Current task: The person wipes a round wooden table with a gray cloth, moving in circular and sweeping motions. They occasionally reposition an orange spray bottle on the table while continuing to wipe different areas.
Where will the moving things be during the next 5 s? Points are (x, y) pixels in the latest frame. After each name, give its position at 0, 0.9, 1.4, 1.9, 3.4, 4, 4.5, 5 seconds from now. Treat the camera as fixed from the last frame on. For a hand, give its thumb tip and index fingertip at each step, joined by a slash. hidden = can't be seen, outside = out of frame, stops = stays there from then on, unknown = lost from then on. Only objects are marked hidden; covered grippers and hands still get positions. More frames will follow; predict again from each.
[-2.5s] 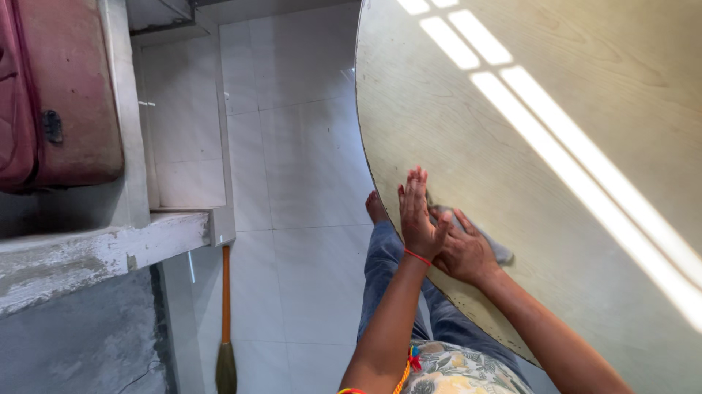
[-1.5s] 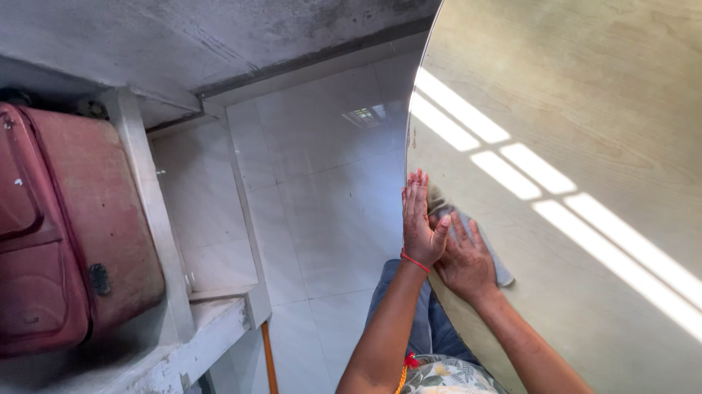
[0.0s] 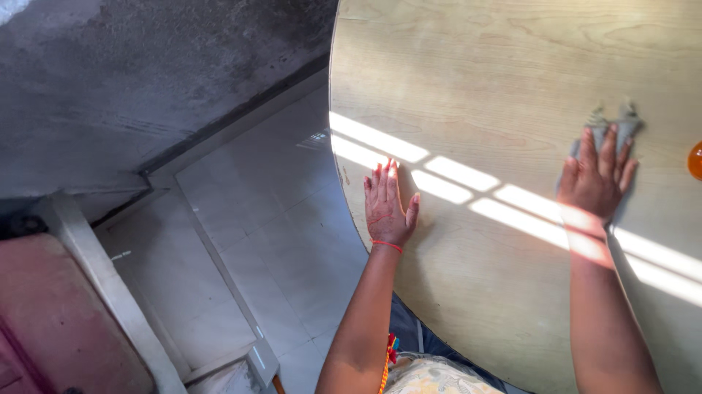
gray cloth: (605, 148) (636, 227) (491, 149) (424, 9) outside outside (487, 76) outside
left hand: (419, 192)/(392, 161) (422, 192)/(392, 163) (428, 197)/(393, 163) (435, 213)/(396, 173) outside outside (430, 35)/outside outside
right hand: (562, 161)/(580, 132) (589, 215)/(618, 193) (456, 171)/(460, 138) (386, 28)/outside outside outside (446, 94)/(456, 57) outside

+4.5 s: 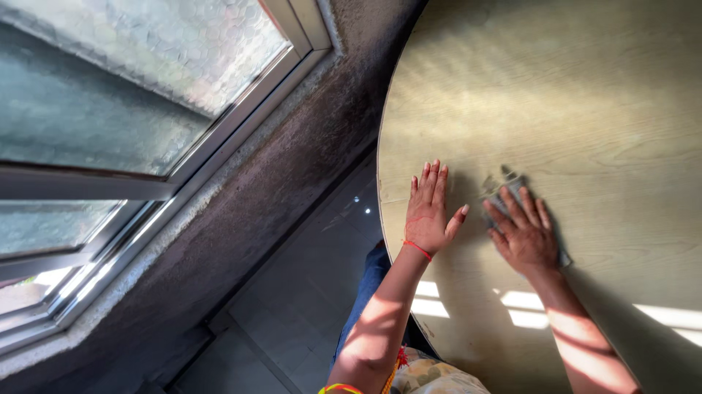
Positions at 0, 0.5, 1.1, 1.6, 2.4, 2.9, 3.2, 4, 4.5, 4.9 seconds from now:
gray cloth: (521, 213) (484, 92) outside (472, 79) (496, 74) (694, 33) (671, 186) (694, 145) (511, 193) (655, 190)
left hand: (466, 207)/(442, 164) (478, 90)/(456, 42) (504, 86)/(481, 24) (485, 85)/(461, 38) (500, 169)/(486, 106) (504, 162)/(486, 98) (505, 158)/(489, 95) (507, 159)/(491, 96) (502, 159)/(489, 98) (507, 163)/(493, 98)
right hand: (488, 232)/(486, 202) (444, 117)/(447, 80) outside (432, 110)/(431, 71) (457, 108)/(451, 77) (652, 30)/(675, 11) (631, 168)/(668, 153) (647, 141)/(682, 121) (457, 203)/(466, 180) (605, 169)/(638, 148)

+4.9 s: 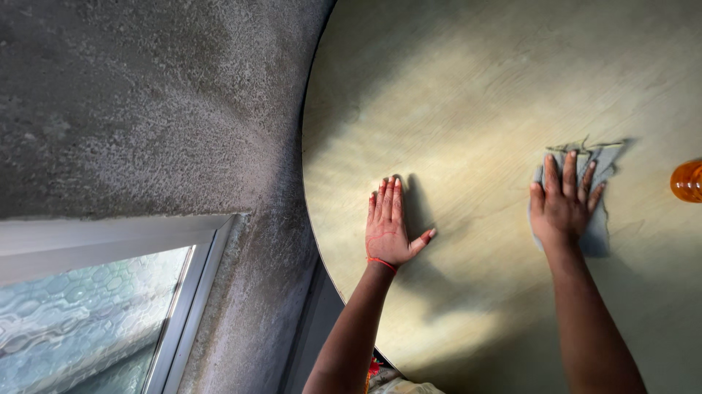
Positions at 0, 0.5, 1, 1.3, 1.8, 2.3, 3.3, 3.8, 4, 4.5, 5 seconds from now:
gray cloth: (576, 192) (435, 89) (601, 159) (513, 271) (604, 203) (495, 267) (422, 272) (434, 228) (358, 166) outside outside
left hand: (436, 230)/(394, 180) (433, 231)/(387, 183) (433, 227)/(390, 178) (431, 225)/(392, 179) (432, 225)/(394, 178) (434, 231)/(395, 182) (385, 246)/(346, 215) (394, 258)/(354, 220) (389, 227)/(347, 189) (423, 172)/(382, 130) (436, 186)/(387, 129)
right hand: (525, 187)/(542, 158) (402, 107)/(394, 79) (560, 153)/(581, 128) (480, 291)/(486, 262) (554, 193)/(583, 169) (462, 291)/(459, 265) (393, 310)/(374, 288) (405, 253)/(395, 224) (339, 207)/(319, 185) outside outside

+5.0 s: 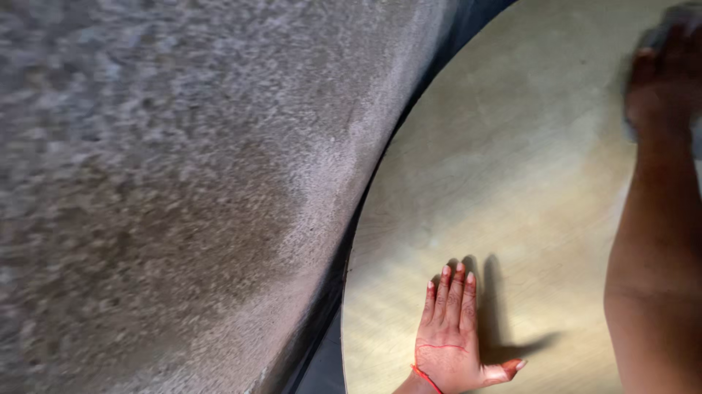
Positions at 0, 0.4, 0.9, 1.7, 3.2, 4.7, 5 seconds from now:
gray cloth: (669, 66) (462, 143) outside outside (543, 284) outside (687, 375)
left hand: (517, 365)/(463, 275) (510, 355)/(446, 274) outside outside outside outside outside
right hand: (638, 44)/(659, 10) (413, 166)/(410, 128) outside outside (499, 304)/(498, 260) outside (651, 374)/(669, 336)

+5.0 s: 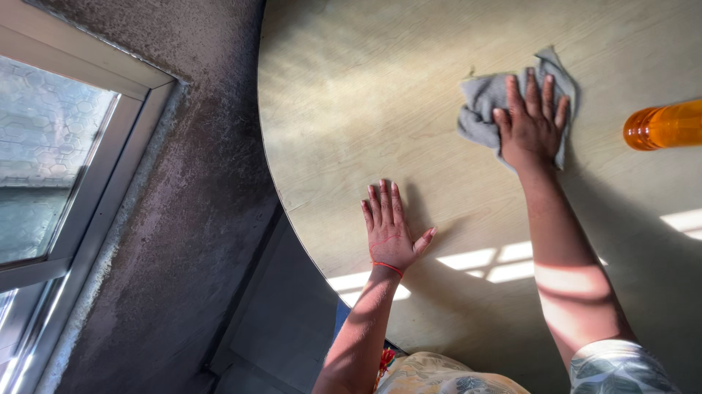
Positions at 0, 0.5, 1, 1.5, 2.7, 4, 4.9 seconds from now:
gray cloth: (521, 109) (520, 273) (571, 244) (458, 190) (490, 62) (493, 224) outside
left hand: (436, 227)/(391, 184) (438, 227)/(400, 184) (435, 222)/(407, 181) (434, 223)/(403, 183) (437, 226)/(402, 184) (421, 222)/(388, 186) (386, 170)/(353, 126)
right hand: (497, 114)/(512, 81) (493, 275)/(506, 255) (524, 237)/(557, 216) (418, 203)/(427, 170) (452, 82)/(458, 45) (453, 221)/(470, 192) outside

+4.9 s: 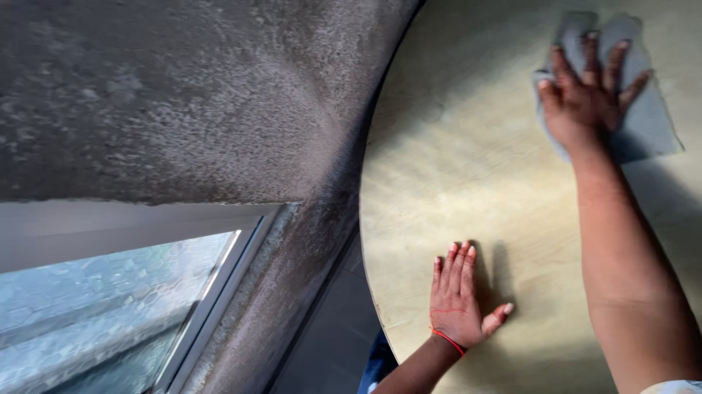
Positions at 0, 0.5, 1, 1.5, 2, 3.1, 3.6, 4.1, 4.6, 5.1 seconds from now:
gray cloth: (605, 93) (433, 258) outside (641, 388) (558, 238) outside (589, 366) outside outside outside
left hand: (510, 305)/(467, 247) (445, 328)/(400, 293) outside/(549, 385) outside/(558, 384) outside/(557, 381) outside outside outside outside outside
right hand: (542, 83)/(558, 51) (399, 294)/(373, 272) outside/(573, 390) (584, 389)/(584, 356) (499, 247)/(496, 214) outside outside/(525, 372) outside outside outside

